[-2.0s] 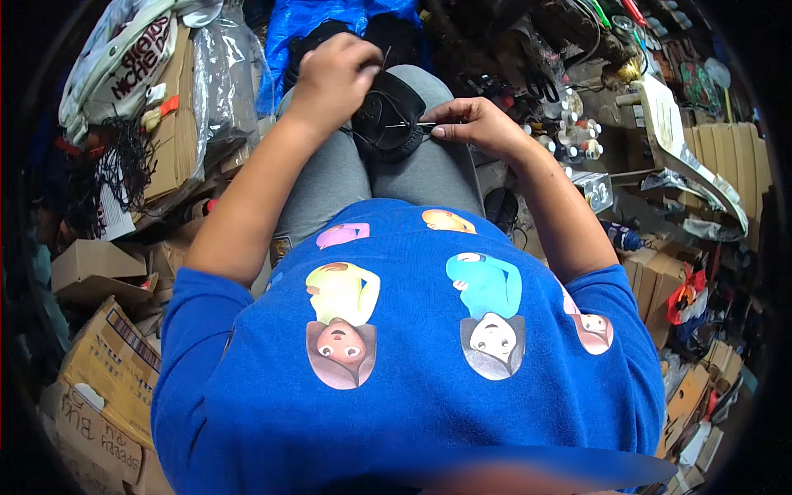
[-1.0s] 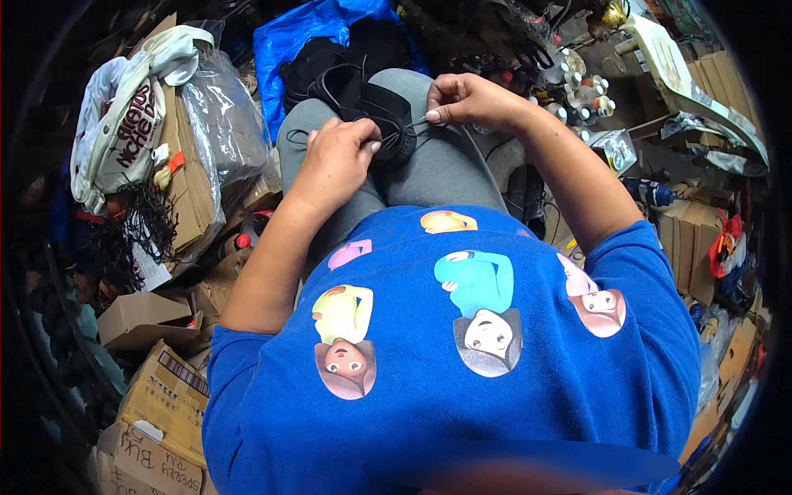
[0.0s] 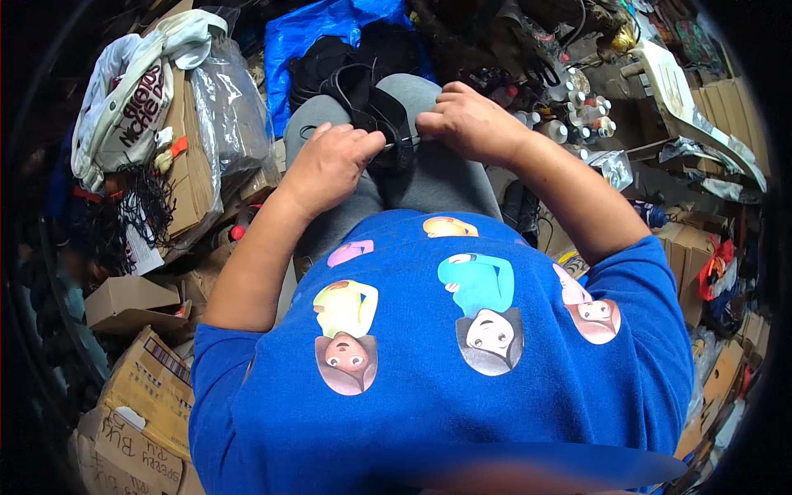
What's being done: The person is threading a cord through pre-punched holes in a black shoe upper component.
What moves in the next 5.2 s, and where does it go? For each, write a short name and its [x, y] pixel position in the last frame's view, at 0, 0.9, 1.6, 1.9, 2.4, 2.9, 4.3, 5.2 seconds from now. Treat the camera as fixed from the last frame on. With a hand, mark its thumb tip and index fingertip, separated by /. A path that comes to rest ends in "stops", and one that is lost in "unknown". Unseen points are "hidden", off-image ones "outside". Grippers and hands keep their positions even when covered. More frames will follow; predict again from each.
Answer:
black shoe upper: [379, 115] [382, 119] [386, 126] [387, 128] [389, 128] [392, 127] [393, 112] [398, 104]
black cord with needle tips: [403, 142] [400, 131] [422, 125] [421, 131] [419, 134] [414, 131] [387, 127] [422, 140]
left hand: [364, 156]/[371, 148] [182, 183]/[178, 174] [403, 130]/[404, 114] [403, 133]/[414, 122] [396, 145]/[415, 136] [399, 123]/[395, 106] [365, 79]/[331, 83] [416, 168]/[407, 148]
right hand: [439, 134]/[435, 132] [553, 145]/[551, 135] [435, 122]/[430, 115] [433, 135]/[426, 128] [445, 138]/[431, 140] [425, 134]/[424, 129] [415, 121]/[413, 103] [424, 127]/[438, 123]

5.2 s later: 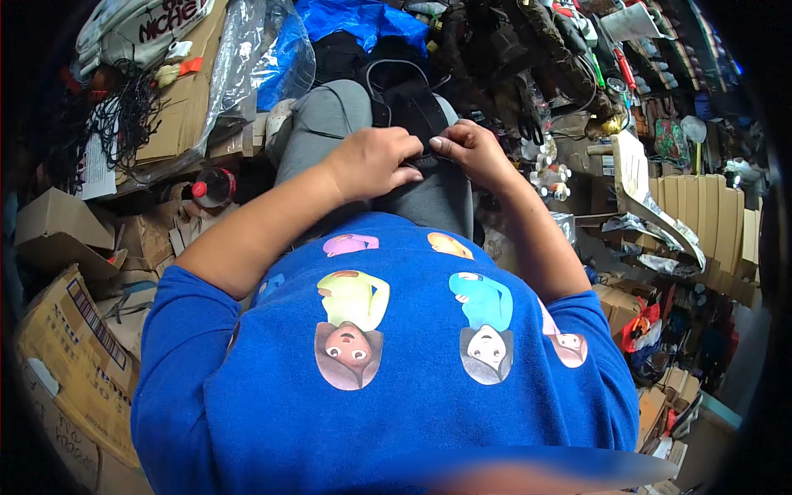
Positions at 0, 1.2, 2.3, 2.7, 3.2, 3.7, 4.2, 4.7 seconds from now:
black shoe upper: [411, 116] [400, 126] [401, 130] [397, 124] stops
black cord with needle tips: [423, 155] [429, 158] [426, 150] [400, 148] [415, 147] stops
left hand: [416, 177]/[413, 156] [402, 137]/[419, 132] [408, 136]/[423, 127] [359, 140]/[377, 134] [386, 143]/[398, 136] [378, 145]/[400, 140] [394, 151]/[408, 145] [406, 151]/[405, 143]
right hand: [432, 144]/[440, 145] [459, 160]/[449, 150] [436, 159]/[430, 144] [443, 177]/[430, 156] [453, 172]/[431, 152] [448, 158]/[431, 150] [440, 165]/[426, 153] [427, 155]/[424, 149]

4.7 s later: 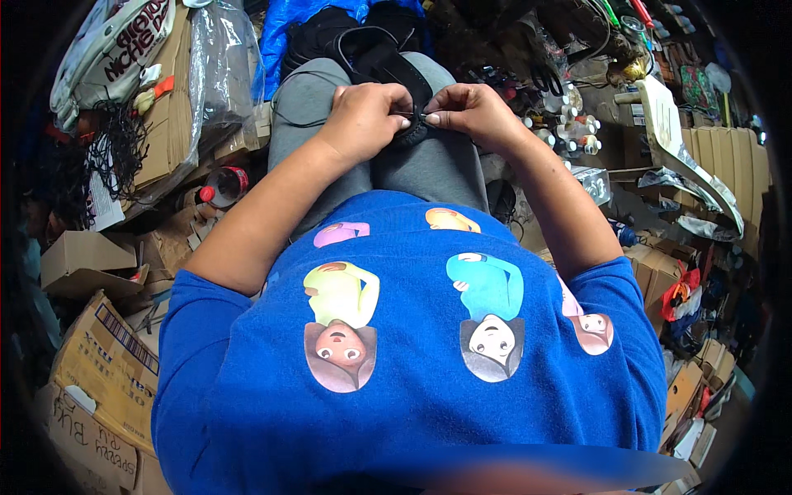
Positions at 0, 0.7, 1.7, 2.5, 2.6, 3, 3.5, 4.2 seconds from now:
black cord with needle tips: [417, 119] [435, 119] [401, 114] [389, 108] [388, 109] [435, 102] [423, 110] [420, 112]
left hand: [404, 121]/[402, 112] [394, 114]/[399, 107] [254, 136]/[268, 124] [80, 167]/[76, 164] [93, 162]/[88, 158] [406, 103]/[415, 85] [408, 111]/[417, 103] [399, 114]/[417, 105]
right hand: [429, 122]/[426, 115] [474, 125]/[475, 124] [511, 123]/[509, 121] [578, 163]/[581, 156] [580, 179]/[587, 172] [458, 107]/[450, 94] [437, 122]/[431, 114] [444, 122]/[429, 117]

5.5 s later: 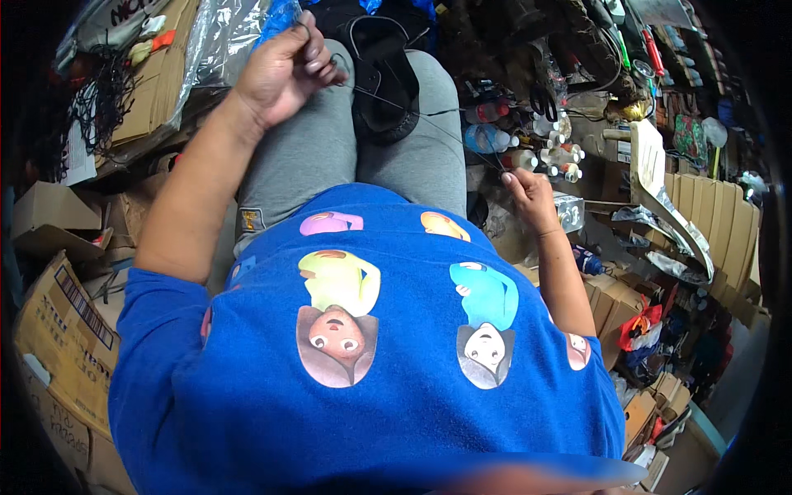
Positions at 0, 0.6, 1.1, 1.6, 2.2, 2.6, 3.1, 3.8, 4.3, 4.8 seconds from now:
black shoe upper: [384, 87] [391, 78] [408, 78] [408, 79] [398, 76] [398, 85] stops
black cord with needle tips: [406, 111] [384, 94] [381, 106] [413, 126] [428, 131] [433, 128] [425, 121] [426, 114] [395, 119] [406, 117]
left hand: [304, 18]/[310, 48] [381, 38]/[338, 29] [362, 34]/[353, 21] [401, 148]/[400, 124] [391, 143]/[392, 121] [401, 99]/[421, 100] [400, 103]/[416, 97] [404, 108]/[421, 101] [355, 114]/[371, 108] [368, 110]/[391, 106]
right hand: [504, 179]/[512, 186] [416, 96]/[416, 74] [421, 129]/[436, 137] [421, 114]/[444, 111] [477, 152]/[484, 164] [461, 140]/[452, 126] [456, 137]/[446, 121] [436, 130]/[429, 118] [442, 151]/[423, 124] [459, 136]/[427, 119]

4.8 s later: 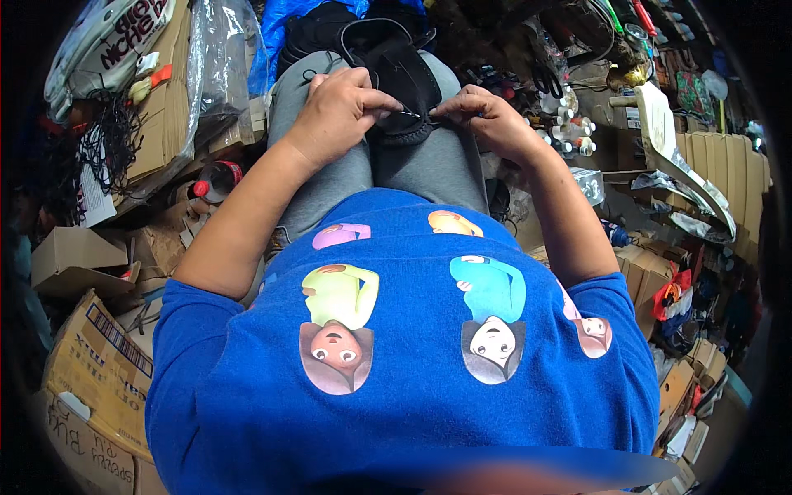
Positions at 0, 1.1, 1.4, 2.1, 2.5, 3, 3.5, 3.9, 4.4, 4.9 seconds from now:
black cord with needle tips: [413, 115] [419, 119] [431, 113] [449, 111] [419, 112] [412, 113] [398, 103] [404, 105] [425, 109] [427, 121]
left hand: [376, 114]/[397, 107] [408, 116]/[408, 107] [389, 105]/[394, 99] [400, 107]/[408, 103] [380, 107]/[390, 106] [238, 78]/[249, 75] [158, 106]/[155, 92] [318, 81]/[336, 51] [412, 106]/[417, 99] [401, 119]/[424, 116]
right hand: [469, 126]/[434, 114] [429, 118]/[429, 112] [455, 111]/[461, 116] [487, 81]/[491, 74] [451, 113]/[443, 111] [548, 82]/[534, 86] [529, 151]/[527, 142] [502, 132]/[498, 121] [441, 118]/[433, 106] [453, 129]/[436, 123]

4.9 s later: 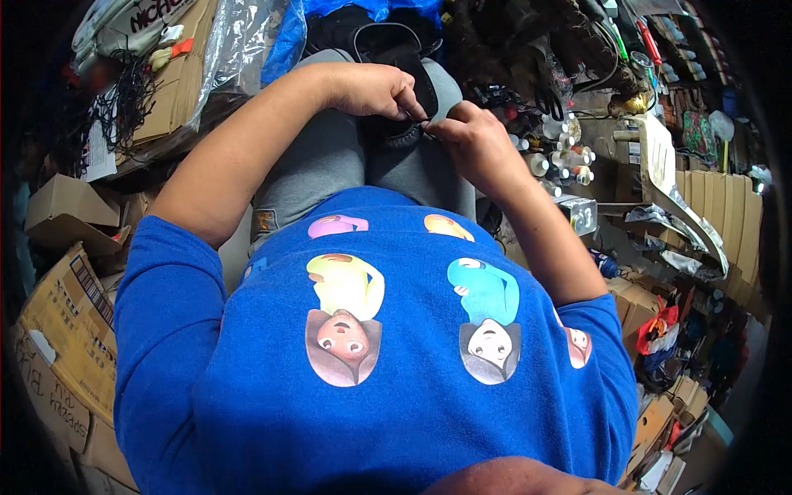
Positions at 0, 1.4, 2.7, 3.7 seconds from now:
black cord with needle tips: [423, 125] [410, 113] [443, 132] [435, 111]
left hand: [399, 121]/[422, 121] outside/[301, 16] [430, 108]/[425, 93] [421, 105]/[431, 103]
right hand: [448, 136]/[432, 128] [630, 186]/[613, 145] [459, 146]/[472, 143] [464, 119]/[444, 105]

